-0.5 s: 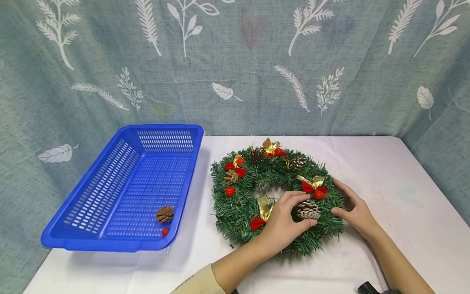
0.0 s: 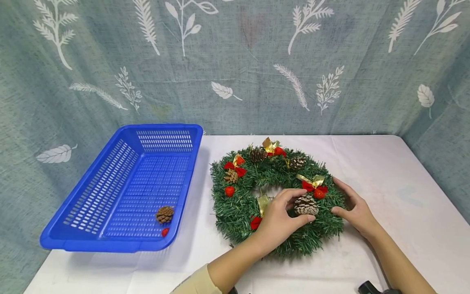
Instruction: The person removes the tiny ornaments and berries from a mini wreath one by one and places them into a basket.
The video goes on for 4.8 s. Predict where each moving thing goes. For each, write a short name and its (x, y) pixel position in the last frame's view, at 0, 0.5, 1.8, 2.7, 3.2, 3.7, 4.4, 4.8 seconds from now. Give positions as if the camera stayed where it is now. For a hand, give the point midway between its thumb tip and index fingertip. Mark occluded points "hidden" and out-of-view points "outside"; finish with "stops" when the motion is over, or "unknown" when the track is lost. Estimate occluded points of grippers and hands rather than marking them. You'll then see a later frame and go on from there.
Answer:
large white-tipped pine cone: (305, 206) (302, 193) (279, 196) (245, 186) (222, 179) (190, 168) (151, 167) (140, 177)
left hand: (302, 202) (298, 191) (276, 193) (241, 186) (217, 177) (185, 167) (146, 163) (135, 173)

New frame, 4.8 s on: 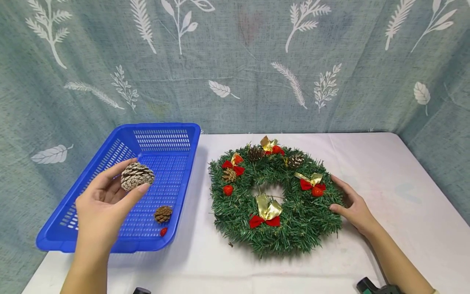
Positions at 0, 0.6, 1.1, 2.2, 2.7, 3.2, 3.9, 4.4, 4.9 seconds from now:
large white-tipped pine cone: (137, 177) (129, 192) (127, 197) (140, 208) (144, 216) (150, 228) stops
left hand: (132, 173) (122, 190) (121, 197) (134, 209) (139, 215) (137, 214) (132, 209) (132, 197) (145, 187)

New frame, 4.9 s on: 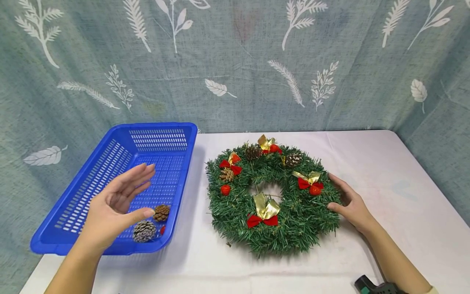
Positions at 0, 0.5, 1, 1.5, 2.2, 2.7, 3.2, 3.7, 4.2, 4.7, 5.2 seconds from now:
left hand: (141, 189) (162, 182) (187, 177) (205, 167) (244, 166) (278, 170) (305, 176) (312, 180) (312, 184) (308, 186) (308, 190)

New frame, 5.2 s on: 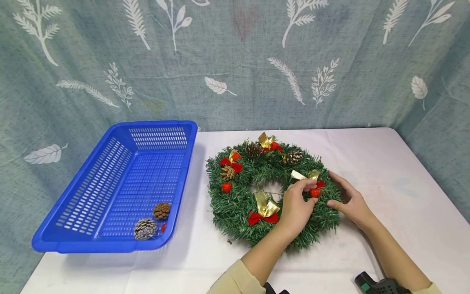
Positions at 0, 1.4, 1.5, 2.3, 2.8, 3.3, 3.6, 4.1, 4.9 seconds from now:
red berry ornament: (315, 193) (315, 189) (315, 189) (309, 190) (302, 190) (288, 188) (282, 189) (261, 185) (223, 186)
left hand: (309, 188) (312, 187) (312, 186) (306, 188) (298, 189) (286, 188) (280, 188) (258, 185) (218, 184)

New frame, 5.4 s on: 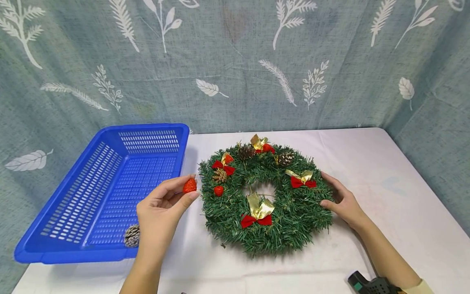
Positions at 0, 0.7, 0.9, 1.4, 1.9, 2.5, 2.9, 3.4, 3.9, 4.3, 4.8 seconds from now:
red berry ornament: (190, 186) (156, 192) (145, 196) (131, 195) (121, 195) (91, 226) stops
left hand: (186, 185) (152, 190) (139, 194) (125, 192) (117, 193) (111, 190) (103, 187) (101, 186) (115, 186) (128, 188) (151, 185)

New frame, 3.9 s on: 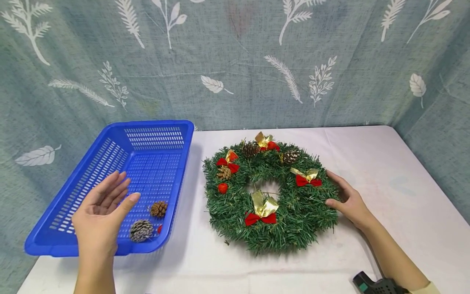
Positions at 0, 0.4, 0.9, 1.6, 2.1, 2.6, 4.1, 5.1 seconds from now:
left hand: (120, 182) (133, 184) (156, 182) (192, 176) (213, 174) (217, 178) (217, 186) (217, 184)

